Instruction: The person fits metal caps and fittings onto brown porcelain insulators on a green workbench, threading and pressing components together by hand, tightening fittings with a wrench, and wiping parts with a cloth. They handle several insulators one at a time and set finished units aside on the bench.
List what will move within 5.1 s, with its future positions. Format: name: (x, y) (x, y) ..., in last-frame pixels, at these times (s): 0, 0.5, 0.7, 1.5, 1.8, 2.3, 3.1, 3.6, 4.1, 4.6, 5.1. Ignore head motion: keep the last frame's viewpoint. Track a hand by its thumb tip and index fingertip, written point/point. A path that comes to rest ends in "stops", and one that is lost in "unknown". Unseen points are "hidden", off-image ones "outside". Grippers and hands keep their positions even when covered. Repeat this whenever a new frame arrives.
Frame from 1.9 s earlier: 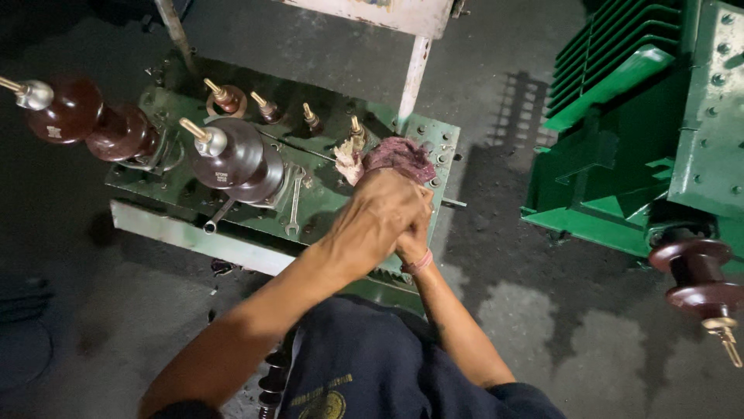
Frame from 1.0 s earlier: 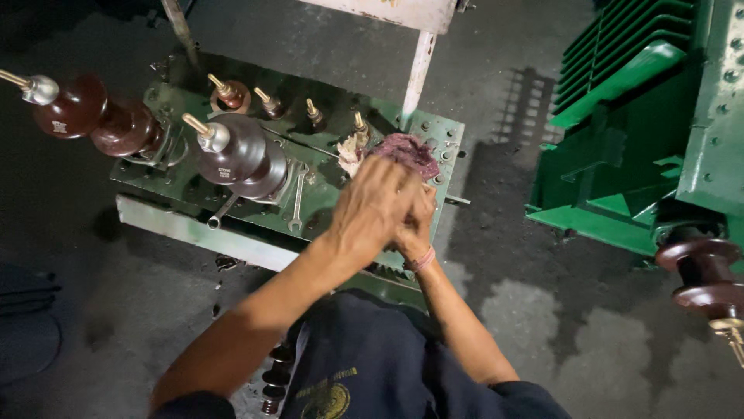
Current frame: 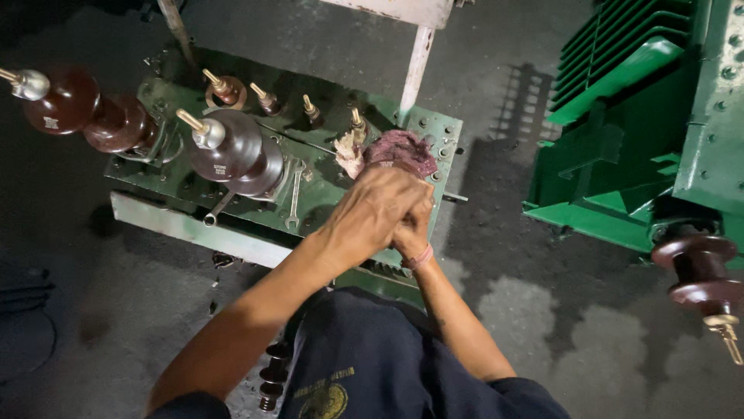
large silver open-ended wrench: (295, 194) (295, 194) (295, 194) (295, 194) (295, 194) (295, 194) (295, 194) (295, 194) (295, 194) (306, 199) (305, 232)
left hand: (400, 203)/(413, 188) (403, 201)/(414, 192) (395, 193)/(404, 177) (406, 194)/(403, 144) (407, 197)/(400, 152) (423, 207)/(413, 167) (438, 202)/(428, 169) (434, 210)/(421, 173) (321, 218)/(317, 205) (313, 208)/(306, 206) (323, 253)/(329, 251)
right hand: (377, 212)/(390, 188) (376, 209)/(392, 188) (377, 201)/(391, 184) (407, 180)/(416, 172) (416, 181)/(428, 175) (413, 204)/(410, 178) (422, 198)/(432, 179) (430, 194)/(441, 178) (419, 200)/(432, 185) (469, 212)/(485, 213) (415, 276)/(427, 277)

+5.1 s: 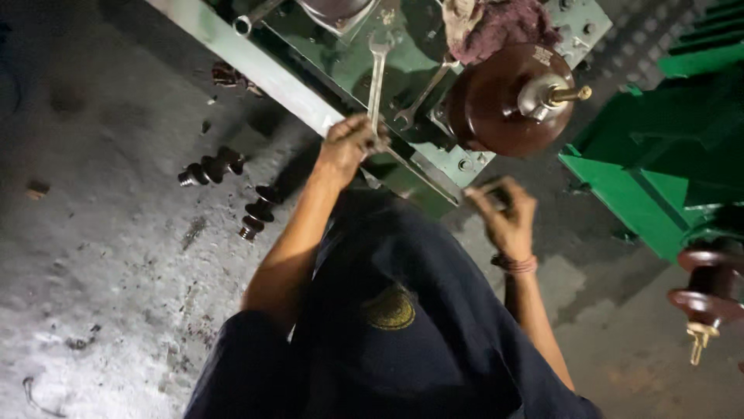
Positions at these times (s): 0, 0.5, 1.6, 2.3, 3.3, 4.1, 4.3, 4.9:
large silver open-ended wrench: (375, 91) (459, 124) (684, 113) (630, 116) (704, 54) (676, 39) (630, 188) (656, 43)
small brass nut: (555, 95) (555, 95) (555, 95) (567, 89) (577, 94) (578, 96) (576, 98) (580, 94)
left hand: (372, 121)/(380, 121) (435, 177)/(449, 164) (559, 115)/(545, 59) (565, 111)/(553, 58) (586, 116)/(569, 71) (596, 108)/(573, 65) (590, 111)/(571, 72) (594, 106)/(569, 65)
right hand: (474, 192)/(485, 196) (494, 166)/(475, 169) (734, 99)/(672, 108) (647, 98)/(619, 103) (713, 50)/(741, 51) outside/(726, 8) (653, 237)/(652, 217) outside

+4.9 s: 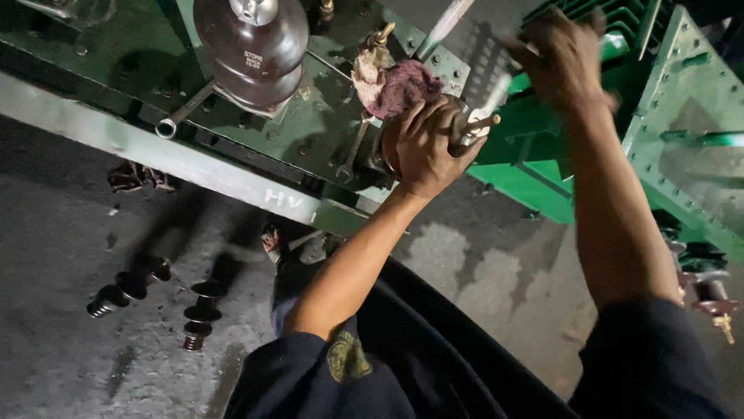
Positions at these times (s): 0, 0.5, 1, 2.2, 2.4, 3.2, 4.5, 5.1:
large silver open-ended wrench: (502, 84) (419, 160) (537, 139) (520, 153) (514, 137) (500, 129) (497, 103) (511, 131)
small brass nut: (474, 126) (468, 129) (472, 127) (471, 132) (475, 127) (458, 125) (460, 123) (465, 124)
left hand: (483, 131)/(458, 108) (479, 136)/(458, 115) (482, 131)/(459, 107) (476, 137)/(455, 107) (472, 139)/(453, 107) (466, 140)/(460, 106) (471, 136)/(456, 105) (466, 139)/(460, 105)
right hand: (507, 48)/(521, 45) (406, 186)/(379, 177) (549, 149)/(557, 142) (528, 146)/(520, 174) (487, 143)/(494, 134) (478, 126)/(497, 145) (470, 115)/(499, 112) (490, 124)/(497, 131)

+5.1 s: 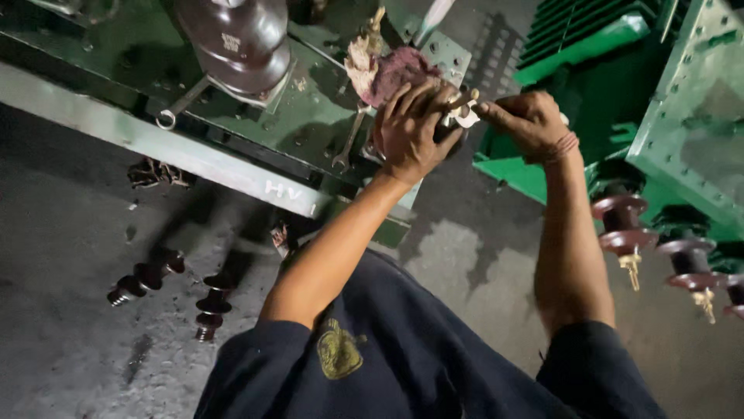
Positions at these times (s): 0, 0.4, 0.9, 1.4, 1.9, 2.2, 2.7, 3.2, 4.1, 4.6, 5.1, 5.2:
large silver open-ended wrench: (509, 116) (500, 102) (510, 127) (503, 92) (502, 93) (492, 136) (495, 83) (498, 79) (489, 72) (503, 111) (476, 67) (476, 66)
small brass nut: (459, 109) (455, 101) (462, 110) (458, 107) (456, 103) (456, 104) (453, 108) (456, 99) (451, 101) (455, 108) (448, 107) (444, 107)
left hand: (459, 125)/(451, 89) (461, 118)/(448, 83) (458, 123)/(448, 89) (465, 118)/(451, 88) (464, 115)/(449, 81) (455, 112)/(448, 81) (462, 118)/(448, 90) (461, 110)/(443, 80) (459, 119)/(437, 85) (454, 121)/(442, 85) (454, 119)/(429, 89) (453, 120)/(426, 85)
right hand: (487, 109)/(496, 118) (474, 91)/(486, 106) (480, 110)/(494, 127) (474, 103)/(488, 97) (473, 88)/(491, 102) (473, 107)/(485, 132) (463, 100)/(488, 93) (462, 87)/(477, 86) (457, 87)/(473, 83) (470, 104)/(485, 113) (446, 94)/(465, 79) (447, 91)/(463, 79)

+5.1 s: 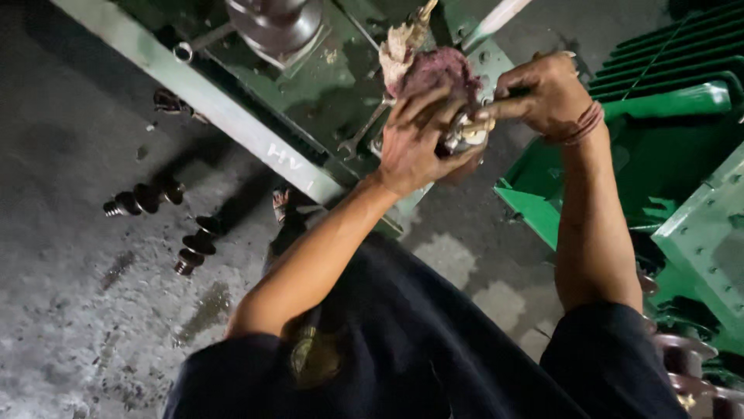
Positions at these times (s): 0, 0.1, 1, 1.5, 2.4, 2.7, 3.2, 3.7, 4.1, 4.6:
large silver open-ended wrench: (520, 93) (520, 92) (514, 75) (492, 69) (476, 63) (478, 67) (552, 39) (503, 282) (513, 235) (530, 145)
left hand: (477, 143)/(459, 102) (476, 143)/(458, 97) (476, 142)/(456, 102) (480, 142)/(457, 101) (466, 139)/(442, 97) (456, 135)/(436, 92) (478, 145)/(459, 103) (402, 100)/(412, 82) (442, 145)/(454, 106) (460, 176)/(481, 130)
right hand: (478, 113)/(504, 102) (480, 110)/(503, 102) (486, 104)/(500, 89) (490, 109)/(492, 83) (462, 103)/(467, 76) (452, 102)/(463, 80) (513, 69)/(534, 51) (519, 270)/(497, 284) (509, 219)/(502, 240) (491, 149)/(514, 150)

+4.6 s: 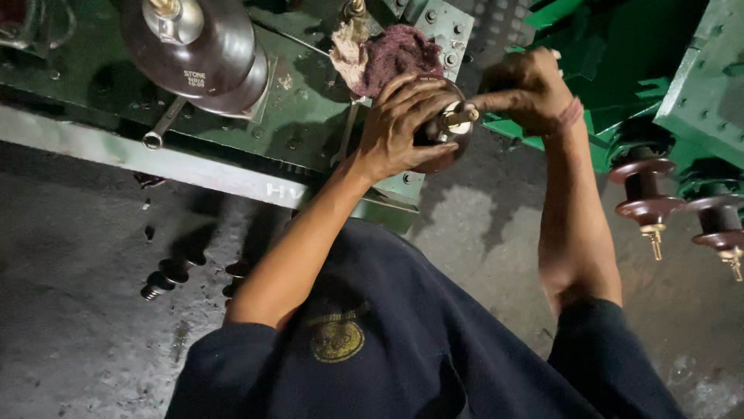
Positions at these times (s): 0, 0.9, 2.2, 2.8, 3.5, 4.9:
large silver open-ended wrench: (507, 88) (511, 101) (468, 43) (440, 6) (477, 223) (315, 138)
maroon and beige cloth rag: (386, 58) (386, 58) (386, 58) (386, 58) (386, 58) (363, 222)
small brass nut: (456, 118) (454, 118) (445, 117) (440, 102) (441, 121) (441, 121)
left hand: (452, 146)/(455, 96) (449, 122)/(441, 82) (447, 121)/(423, 70) (432, 89)/(404, 26) (328, 187)/(323, 174) (367, 222)/(389, 217)
right hand: (471, 108)/(493, 99) (471, 98)/(487, 101) (443, 83)/(453, 59) (428, 28)/(432, 10) (470, 195)/(471, 214) (352, 234)/(401, 211)

